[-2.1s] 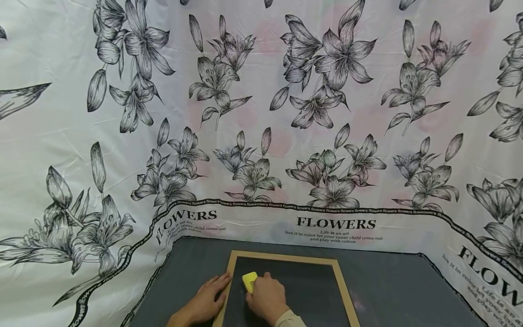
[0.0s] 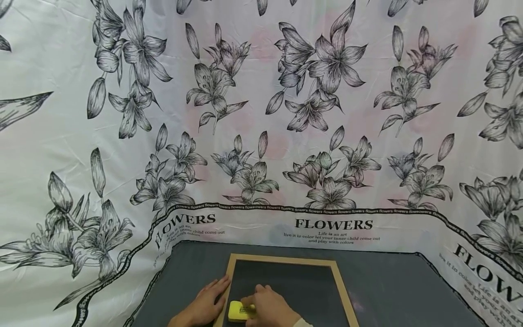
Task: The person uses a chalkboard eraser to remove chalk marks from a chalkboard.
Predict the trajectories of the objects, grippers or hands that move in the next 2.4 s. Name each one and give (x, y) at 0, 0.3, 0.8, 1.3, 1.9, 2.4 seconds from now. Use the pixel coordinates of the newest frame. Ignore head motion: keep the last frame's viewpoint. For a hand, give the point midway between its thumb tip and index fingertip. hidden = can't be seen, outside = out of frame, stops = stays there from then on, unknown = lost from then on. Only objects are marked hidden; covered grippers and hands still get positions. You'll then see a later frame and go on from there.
yellow chalkboard eraser: (242, 312) (248, 304) (282, 275) (325, 272) (362, 290) (363, 301)
right hand: (246, 312) (251, 303) (283, 275) (326, 268) (365, 290) (368, 304)

